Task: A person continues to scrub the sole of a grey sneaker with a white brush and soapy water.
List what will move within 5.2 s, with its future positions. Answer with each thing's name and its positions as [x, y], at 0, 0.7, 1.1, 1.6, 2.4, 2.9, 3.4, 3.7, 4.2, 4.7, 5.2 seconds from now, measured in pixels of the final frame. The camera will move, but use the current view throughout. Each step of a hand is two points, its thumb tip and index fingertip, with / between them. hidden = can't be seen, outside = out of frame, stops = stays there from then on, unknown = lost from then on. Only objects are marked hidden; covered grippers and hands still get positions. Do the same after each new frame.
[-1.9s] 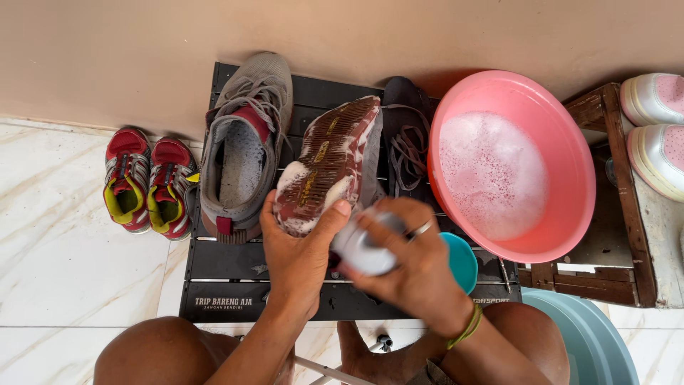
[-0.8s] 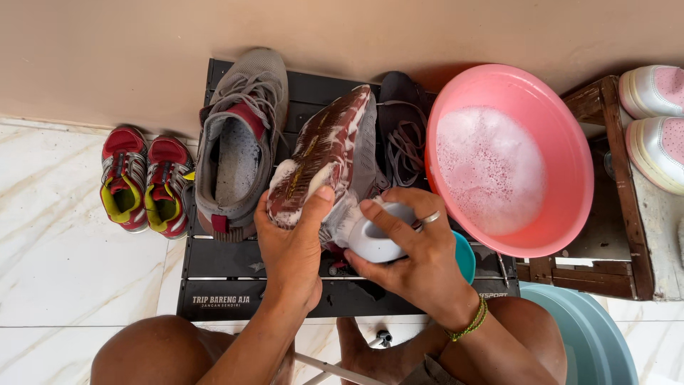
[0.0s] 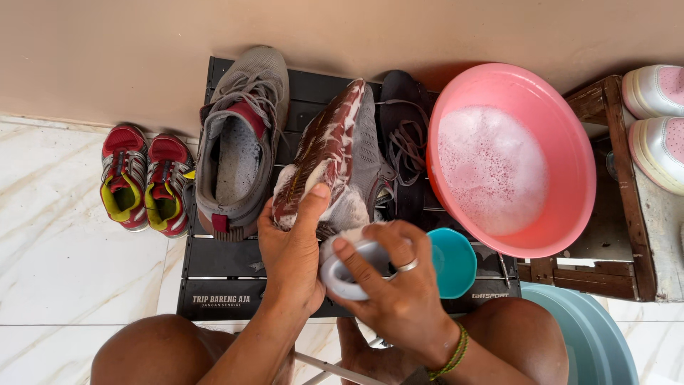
grey sneaker with soapy maroon sole: [328, 160] [329, 162] [329, 162] [332, 163] [350, 177] [353, 175] [352, 181] [351, 176] [353, 173] [351, 172] [349, 177]
white scrub brush: [354, 265] [376, 221] [385, 194] [375, 226] [394, 201] [391, 207] [381, 215] [361, 240] [353, 244] [364, 239] [389, 212]
left hand: [318, 188]/[293, 184] [346, 197]/[278, 193] [346, 197]/[281, 193] [334, 201]/[286, 193] [375, 253]/[312, 182] [373, 248]/[342, 199] [371, 258]/[335, 210] [358, 249]/[314, 201] [375, 255]/[321, 193] [360, 253]/[323, 195] [344, 241]/[305, 212]
right hand: [325, 277]/[339, 241] [344, 248]/[364, 190] [362, 210]/[382, 172] [355, 251]/[373, 216] [383, 204]/[394, 173] [391, 193]/[391, 179] [378, 197]/[376, 189] [337, 260]/[353, 214] [337, 258]/[342, 217] [347, 256]/[355, 208] [376, 217]/[386, 186]

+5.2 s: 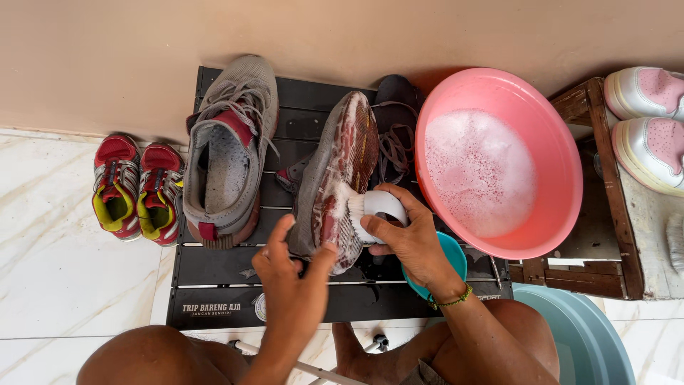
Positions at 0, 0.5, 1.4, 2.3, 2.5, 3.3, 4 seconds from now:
grey sneaker with soapy maroon sole: [336, 182] [340, 181] [320, 172] [322, 171] [322, 173] [324, 174] [330, 172]
white scrub brush: [376, 216] [373, 209] [359, 224] [367, 231] [406, 196] [462, 172] [461, 176]
left hand: [331, 246]/[293, 218] [331, 293]/[330, 200] [352, 276]/[325, 196] [352, 274]/[330, 194] [350, 274]/[327, 195] stops
right hand: [364, 221]/[374, 190] [362, 212]/[371, 184] [351, 240]/[362, 199] [361, 252]/[374, 225] [387, 221]/[410, 188] [439, 192]/[469, 154] [448, 189]/[472, 182]

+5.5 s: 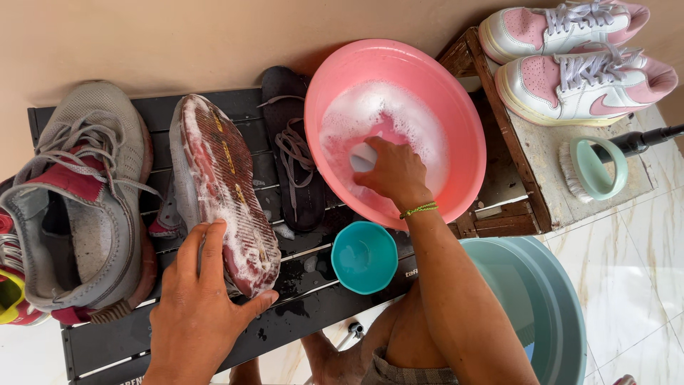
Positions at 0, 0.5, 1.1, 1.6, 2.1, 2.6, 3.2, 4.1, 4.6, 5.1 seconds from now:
white scrub brush: [363, 159] [357, 164] [362, 158] [365, 157] [337, 171] [279, 233] [274, 275] [280, 259] [269, 244] [274, 236]
left hand: [273, 302]/[220, 222] [271, 302]/[219, 223] [271, 303]/[218, 223] [272, 301]/[220, 225] [277, 295]/[229, 219] [281, 292]/[223, 206] [271, 300]/[233, 214] [256, 301]/[237, 215] [248, 294]/[207, 221] [264, 288]/[227, 223]
right hand: [357, 178]/[365, 146] [350, 184]/[357, 148] [353, 177]/[362, 144] [353, 170]/[363, 142] [329, 195]/[332, 145] [287, 257]/[268, 205] [289, 301]/[255, 249] [288, 287]/[279, 229] [253, 248]/[262, 215] [266, 228]/[272, 210]

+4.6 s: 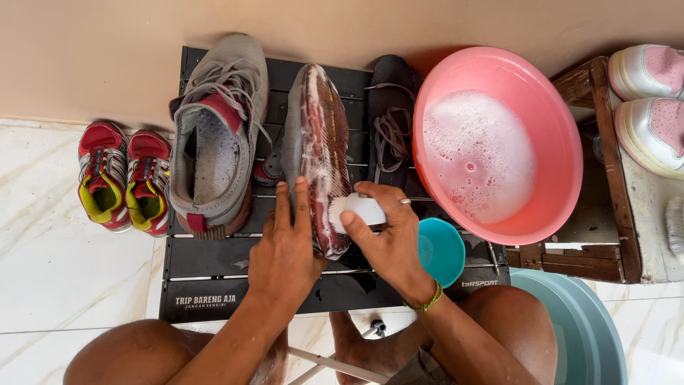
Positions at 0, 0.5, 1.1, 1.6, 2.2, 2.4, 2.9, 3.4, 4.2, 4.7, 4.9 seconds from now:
white scrub brush: [357, 213] [358, 208] [349, 222] [345, 225] [356, 213] [353, 219] [353, 215] [356, 209] [361, 206] [361, 214] [356, 208]
left hand: [314, 256]/[302, 178] [328, 254]/[322, 184] [329, 250]/[311, 177] [329, 247]/[309, 177] [329, 250]/[311, 175] [330, 248]/[311, 174] [335, 249]/[308, 174] [338, 248]/[311, 175] [337, 248]/[319, 176] stops
right hand: [344, 212]/[356, 185] [356, 198]/[361, 184] [338, 217]/[350, 195] [332, 221]/[345, 192] [344, 211]/[353, 190] [338, 220]/[350, 196] [337, 216]/[352, 192] [346, 200]/[356, 187] [351, 191]/[358, 182] [352, 196]/[359, 193] [354, 198]/[366, 206]

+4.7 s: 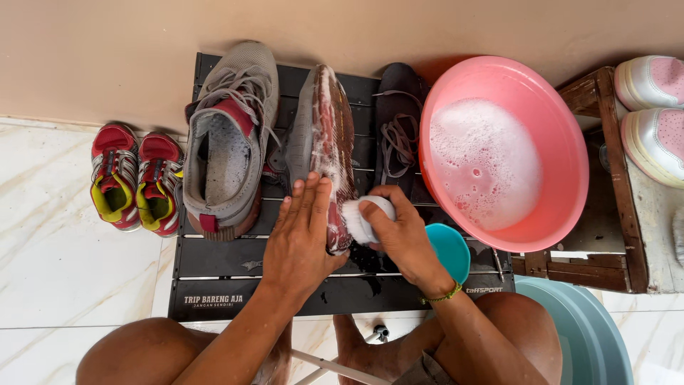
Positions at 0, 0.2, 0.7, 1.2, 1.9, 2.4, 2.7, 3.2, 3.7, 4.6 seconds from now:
grey sneaker with soapy maroon sole: [322, 157] [323, 157] [325, 158] [324, 159] [323, 159] [324, 159] [326, 159] [324, 159] [326, 158] [334, 164]
white scrub brush: [368, 218] [362, 212] [364, 210] [358, 209] [359, 210] [357, 214] [361, 218] [363, 214] [364, 231] [385, 212]
left hand: [342, 253]/[326, 181] [342, 254]/[324, 180] [343, 252]/[328, 181] [341, 253]/[325, 181] [341, 255]/[327, 183] [337, 256]/[326, 182] [338, 255]/[327, 182] [337, 256]/[328, 183] [336, 256]/[328, 181] [353, 253]/[303, 173]
right hand: [359, 200]/[365, 198] [361, 202]/[372, 210] [361, 199]/[372, 212] [355, 200]/[368, 212] [356, 200]/[372, 212] [352, 206]/[368, 219] [358, 206]/[368, 218] [359, 201]/[367, 215] [363, 223]/[373, 235] [390, 187]/[385, 194]

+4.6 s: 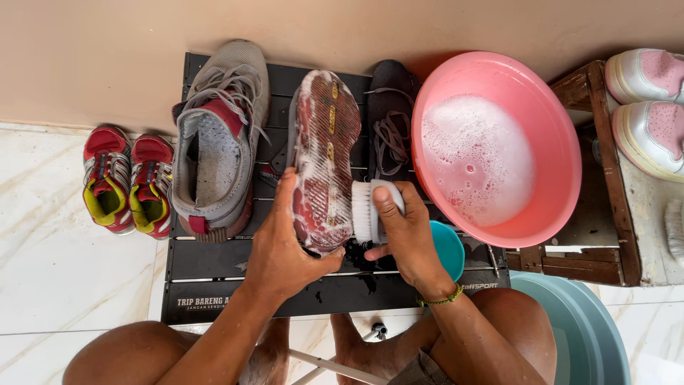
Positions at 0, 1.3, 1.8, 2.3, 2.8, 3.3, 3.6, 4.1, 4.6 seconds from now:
white scrub brush: [376, 211] [345, 220] [357, 221] [359, 227] [361, 230] [363, 231] [362, 223] stops
left hand: [344, 253]/[292, 173] [338, 240]/[311, 177] [331, 241]/[320, 173] [328, 237]/[331, 177] [325, 234]/[337, 179] stops
right hand: [380, 185]/[376, 192] [324, 246]/[349, 182] [337, 250]/[364, 196] [336, 263]/[365, 206] [339, 266]/[371, 213] [340, 265]/[370, 219] [336, 256]/[367, 216] [336, 256]/[365, 226] [340, 257]/[365, 229]

